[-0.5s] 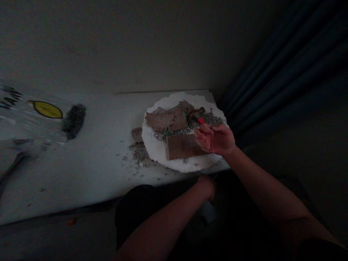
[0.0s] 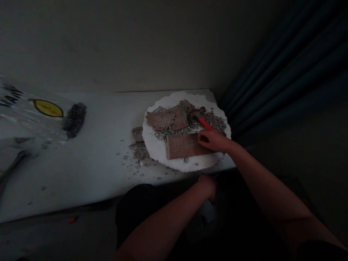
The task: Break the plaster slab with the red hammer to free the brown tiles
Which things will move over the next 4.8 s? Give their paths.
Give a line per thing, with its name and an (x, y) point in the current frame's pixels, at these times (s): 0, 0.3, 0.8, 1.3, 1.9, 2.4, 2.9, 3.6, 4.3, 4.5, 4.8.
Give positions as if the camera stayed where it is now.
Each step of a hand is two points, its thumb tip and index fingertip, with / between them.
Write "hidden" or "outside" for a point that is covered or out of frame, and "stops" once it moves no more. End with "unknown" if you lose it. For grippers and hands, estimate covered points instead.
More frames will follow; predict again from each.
left hand: (214, 208)/(212, 192) (214, 208)/(212, 194) (214, 209)/(212, 194) (214, 209)/(212, 194) (214, 210)/(212, 193) (214, 210)/(212, 195) (218, 212)/(216, 198) (199, 150)/(196, 142) stops

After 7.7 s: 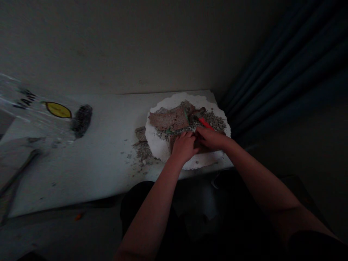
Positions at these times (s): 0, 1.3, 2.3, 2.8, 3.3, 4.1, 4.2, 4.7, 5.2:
right hand: (200, 139)/(196, 138) (199, 142)/(196, 140) (196, 145)/(195, 140) (196, 145)/(195, 140) (196, 146)/(195, 140) (196, 145)/(195, 140) stops

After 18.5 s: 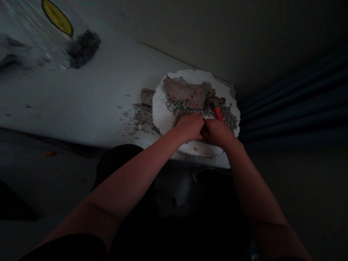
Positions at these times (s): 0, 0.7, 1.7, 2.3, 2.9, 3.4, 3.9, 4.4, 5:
right hand: (205, 130)/(203, 127) (205, 130)/(204, 128) (205, 130)/(204, 127) (205, 130)/(204, 127) (208, 130)/(205, 129) (208, 130)/(205, 132) (207, 130)/(204, 131) (208, 130)/(205, 130) (212, 128)/(210, 126)

